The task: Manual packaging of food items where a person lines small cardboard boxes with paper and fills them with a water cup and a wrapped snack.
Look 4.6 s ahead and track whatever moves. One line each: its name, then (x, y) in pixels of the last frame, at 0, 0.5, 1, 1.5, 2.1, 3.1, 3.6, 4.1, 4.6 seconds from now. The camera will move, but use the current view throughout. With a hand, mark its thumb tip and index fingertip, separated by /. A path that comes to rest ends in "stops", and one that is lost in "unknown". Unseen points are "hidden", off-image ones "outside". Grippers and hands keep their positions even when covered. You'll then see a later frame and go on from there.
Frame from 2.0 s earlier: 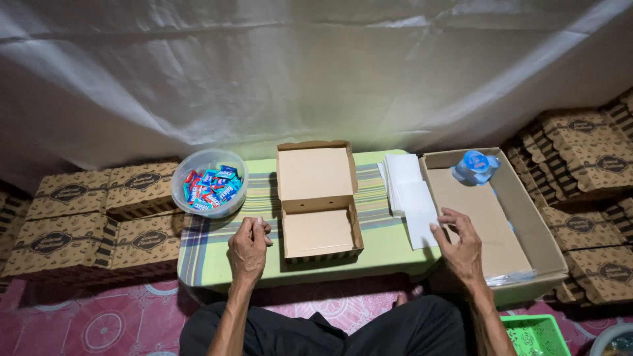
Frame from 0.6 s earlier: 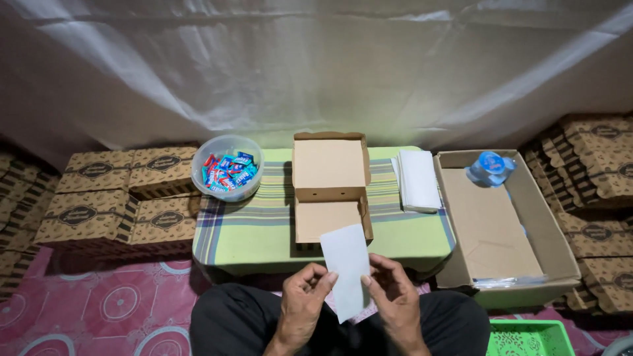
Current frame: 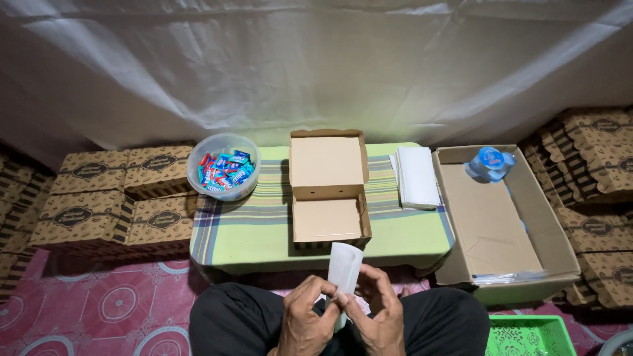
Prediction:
white paper liner: (343, 275) (347, 295) (336, 297) (327, 290) (328, 285) (326, 299) (335, 300) (329, 294) (329, 284)
left hand: (339, 302)/(335, 303) (335, 301)/(321, 306) (317, 292)/(310, 294) (307, 292)/(306, 287) (308, 293)/(305, 292) (273, 273)/(311, 272) (308, 287)/(320, 281) (299, 290)/(309, 287) (297, 279)/(305, 274)
right hand: (340, 300)/(353, 269) (365, 284)/(356, 271) (342, 295)/(346, 278) (361, 297)/(350, 287) (347, 308)/(348, 300) (355, 311)/(352, 302) (362, 315)/(358, 304) (390, 294)/(362, 283) (354, 288)/(354, 288)

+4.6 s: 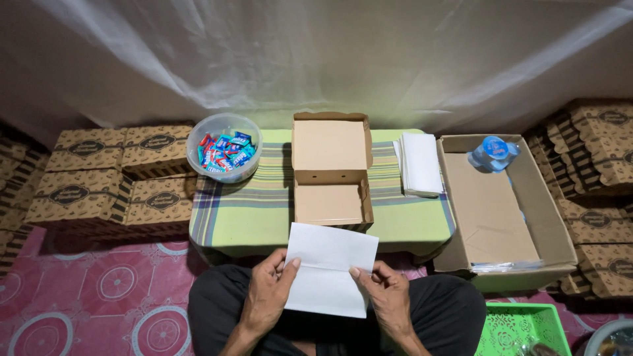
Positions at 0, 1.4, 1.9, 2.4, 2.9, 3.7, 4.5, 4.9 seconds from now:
white paper liner: (329, 270) (333, 196) (333, 196) (332, 193) (332, 196) (331, 198) stops
left hand: (297, 265)/(305, 260) (307, 191)/(300, 193) (308, 190)/(301, 192) (304, 186)/(301, 191) (306, 193)/(299, 197) (321, 209)/(319, 207) (317, 230)/(316, 231) (320, 230)/(314, 233)
right hand: (354, 275)/(353, 275) (354, 195)/(361, 195) (353, 196)/(359, 196) (353, 193)/(360, 194) (355, 197)/(359, 195) (357, 233)/(347, 218) (357, 236)/(348, 230) (353, 235)/(346, 230)

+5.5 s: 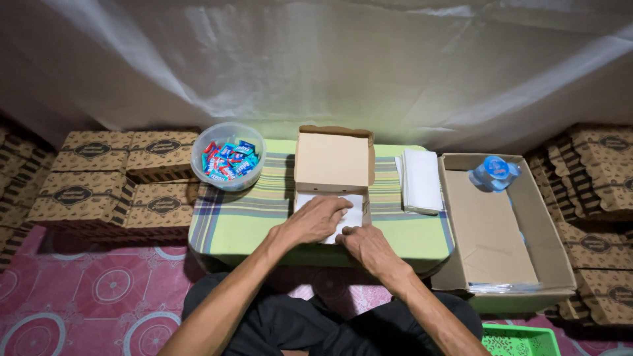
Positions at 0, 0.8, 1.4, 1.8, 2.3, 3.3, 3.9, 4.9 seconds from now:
white paper liner: (336, 215) (336, 213) (336, 217) (337, 217) (327, 216) (337, 218) (325, 223) (325, 223)
left hand: (341, 212)/(344, 217) (336, 217)/(335, 229) (331, 206)/(328, 215) (337, 214)/(336, 221) (349, 212)/(349, 220) (323, 219)/(320, 211) (289, 202)/(282, 190) (296, 198)/(295, 189)
right hand: (348, 242)/(345, 247) (341, 252)/(332, 244) (347, 268)/(332, 240) (345, 263)/(334, 242) (344, 266)/(335, 244) (347, 267)/(333, 242) (347, 267)/(333, 240) (436, 219)/(445, 205)

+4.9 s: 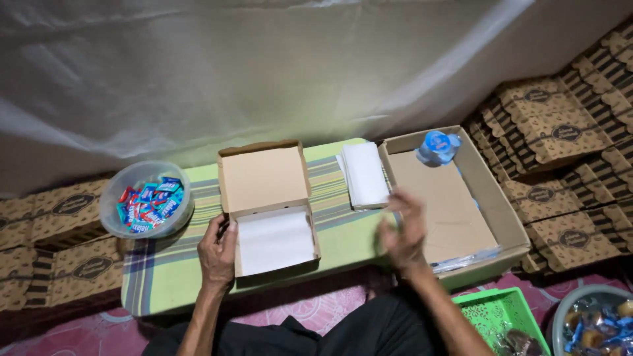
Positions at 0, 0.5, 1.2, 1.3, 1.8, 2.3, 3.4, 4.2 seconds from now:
water cup with blue lid: (434, 147) (434, 147) (442, 151) (441, 154) (448, 178) (348, 211) (287, 241) (286, 242)
right hand: (383, 219)/(388, 204) (449, 167)/(443, 170) (452, 160)/(458, 161) (452, 165)/(456, 163) (462, 191)/(471, 190) (374, 220)/(376, 214) (302, 239)/(294, 243) (303, 250)/(299, 255)

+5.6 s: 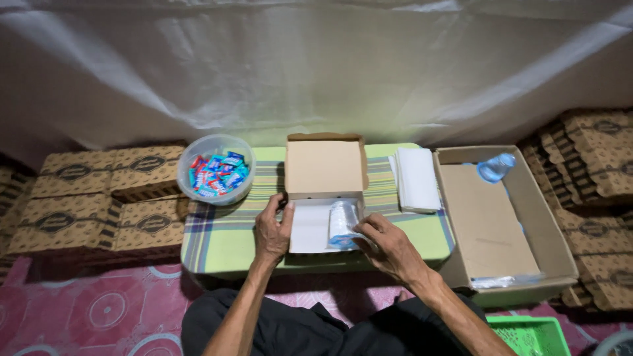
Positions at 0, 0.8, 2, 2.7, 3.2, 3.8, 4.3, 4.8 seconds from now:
thin clear wrapped straw: hidden hidden hidden (462, 223) (370, 223) (359, 216) hidden hidden
right hand: (358, 239)/(355, 233) (490, 249)/(493, 233) (476, 247)/(470, 244) (455, 221)/(459, 211) (372, 234)/(370, 223) (359, 227)/(363, 228) (361, 216)/(364, 220) (364, 245)/(364, 239)

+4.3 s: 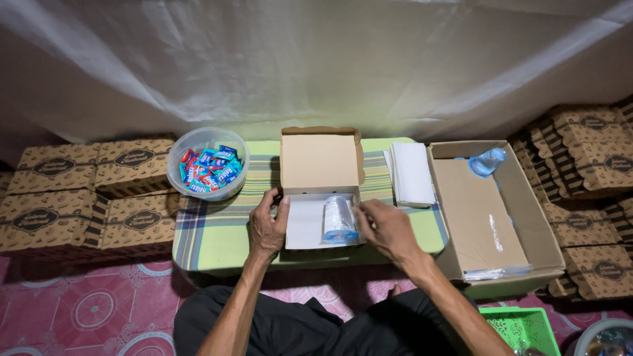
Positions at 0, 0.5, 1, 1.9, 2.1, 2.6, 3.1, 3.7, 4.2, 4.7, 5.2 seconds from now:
small cardboard box with hinged lid: (320, 192) (320, 191) (320, 192) (319, 192) (320, 192) (318, 194) (314, 192) (312, 190) (303, 187) (310, 190) (314, 191)
right hand: (358, 212)/(360, 215) (360, 241)/(361, 235) (354, 236)/(357, 230) (354, 232)/(356, 231) (361, 236)/(363, 224) (454, 271)/(458, 261) (478, 290)/(482, 282) outside outside outside outside

